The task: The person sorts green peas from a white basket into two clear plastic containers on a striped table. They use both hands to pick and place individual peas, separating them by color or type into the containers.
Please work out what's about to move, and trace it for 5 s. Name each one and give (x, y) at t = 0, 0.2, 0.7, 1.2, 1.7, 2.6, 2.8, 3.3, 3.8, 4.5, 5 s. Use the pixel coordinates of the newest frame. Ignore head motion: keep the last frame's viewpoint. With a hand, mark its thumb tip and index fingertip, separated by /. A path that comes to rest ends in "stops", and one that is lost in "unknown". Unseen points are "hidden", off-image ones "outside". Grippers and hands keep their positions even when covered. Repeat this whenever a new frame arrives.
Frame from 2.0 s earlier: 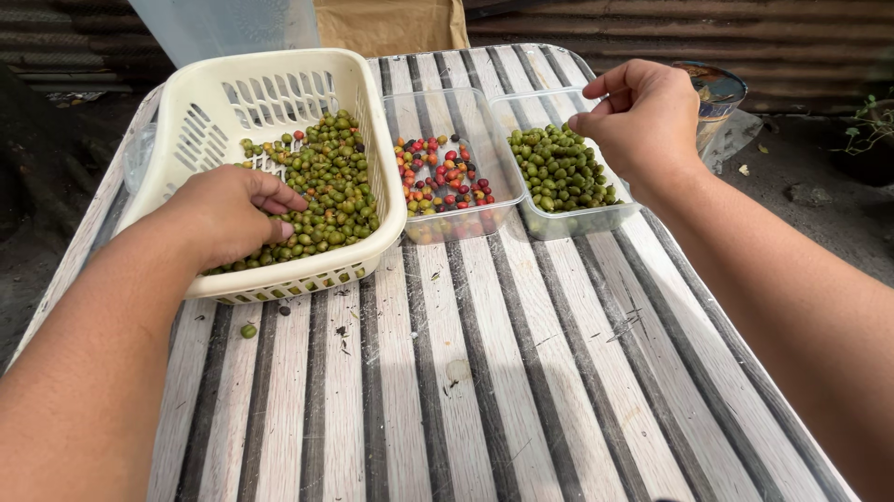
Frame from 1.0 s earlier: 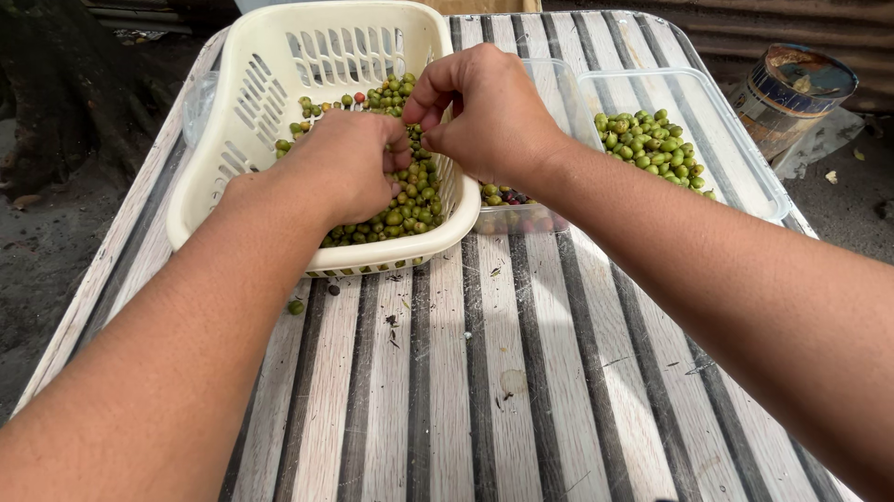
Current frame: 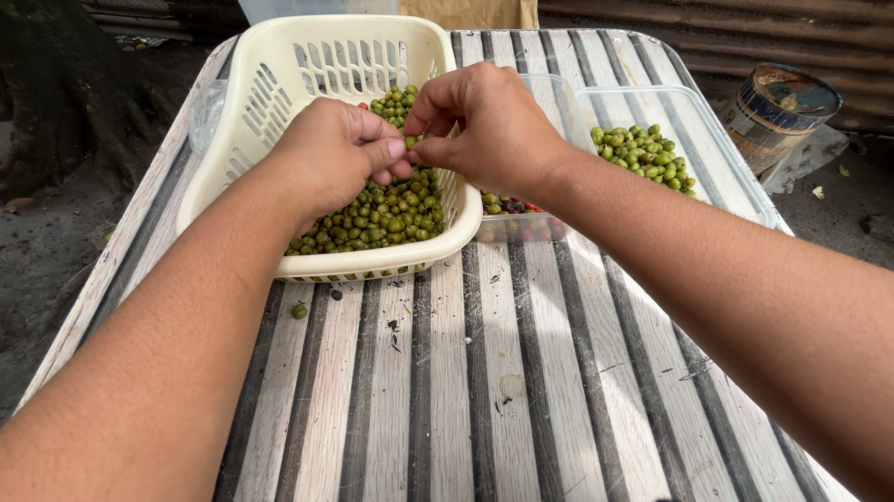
green pea: (411, 142) (434, 121) (597, 110) (678, 131) hidden hidden hidden hidden hidden hidden hidden
green pea: hidden hidden hidden hidden hidden hidden hidden hidden (394, 178) (446, 112) (670, 132)
left hand: (403, 148)/(410, 155) (374, 136)/(392, 137) (380, 180)/(394, 171) (373, 178)/(389, 170) (343, 186)/(356, 177) (344, 214)/(371, 194) (344, 218)/(372, 194) (390, 186)/(378, 190) (386, 173)/(365, 124) (378, 206)/(392, 186) (363, 199)/(397, 186)
right hand: (422, 152)/(423, 138) (441, 130)/(443, 115) (595, 119)/(606, 107) (703, 125)/(712, 84) (518, 112)/(510, 84) (422, 195)/(396, 169) (420, 211)/(397, 181) (405, 190)/(398, 174) (397, 194)/(397, 173) (452, 125)/(468, 115) (680, 139)/(694, 115)

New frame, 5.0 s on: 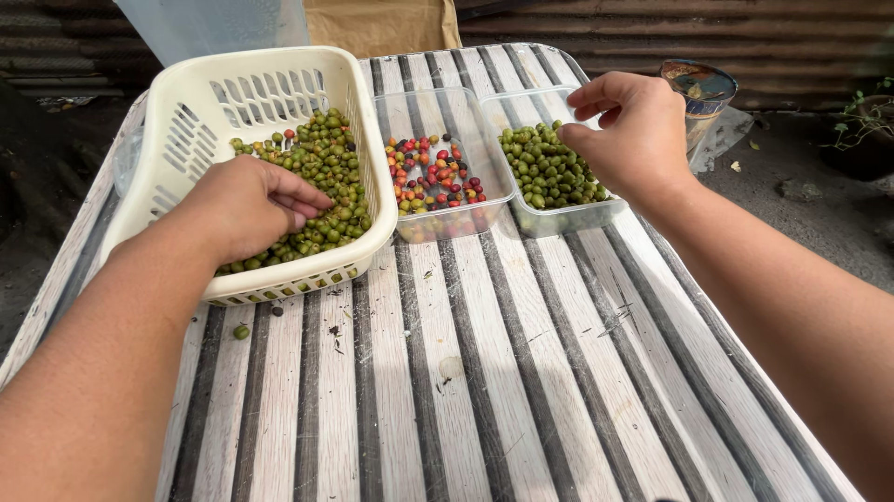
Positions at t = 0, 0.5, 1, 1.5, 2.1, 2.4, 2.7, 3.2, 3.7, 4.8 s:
left hand: (296, 220)/(328, 204) (230, 172)/(247, 151) (235, 187)/(260, 164) (235, 210)/(271, 181) (230, 211)/(271, 186) (231, 210)/(272, 187) (235, 211)/(274, 188) (235, 210)/(273, 187) (236, 208)/(263, 174) (235, 208)/(255, 169)
right hand: (566, 130)/(574, 109) (418, 123)/(409, 100) (319, 215)/(304, 211) (326, 223)/(323, 221) (369, 60)/(356, 47) (513, 139)/(510, 128) (591, 137)/(590, 114) (390, 93)/(381, 79) (322, 173)/(289, 173) (302, 179)/(298, 176)

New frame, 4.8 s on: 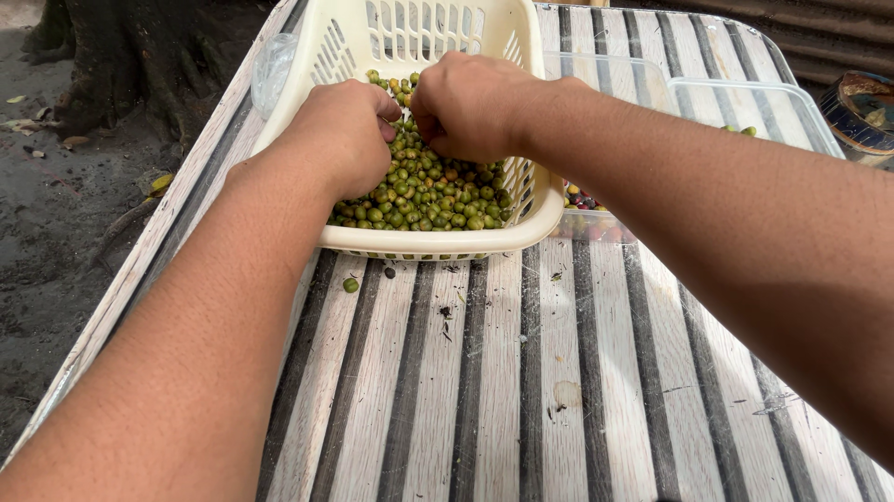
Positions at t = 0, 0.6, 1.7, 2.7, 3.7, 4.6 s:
left hand: (369, 159)/(397, 118) (368, 160)/(405, 128) (420, 162)/(451, 164) (442, 182)/(451, 165) (453, 199)/(423, 157) (511, 79)/(507, 71)
right hand: (442, 141)/(437, 136) (609, 106)/(610, 106) (520, 146)/(513, 126) (526, 153)/(517, 121) (537, 152)/(515, 138) (535, 142)/(520, 137)

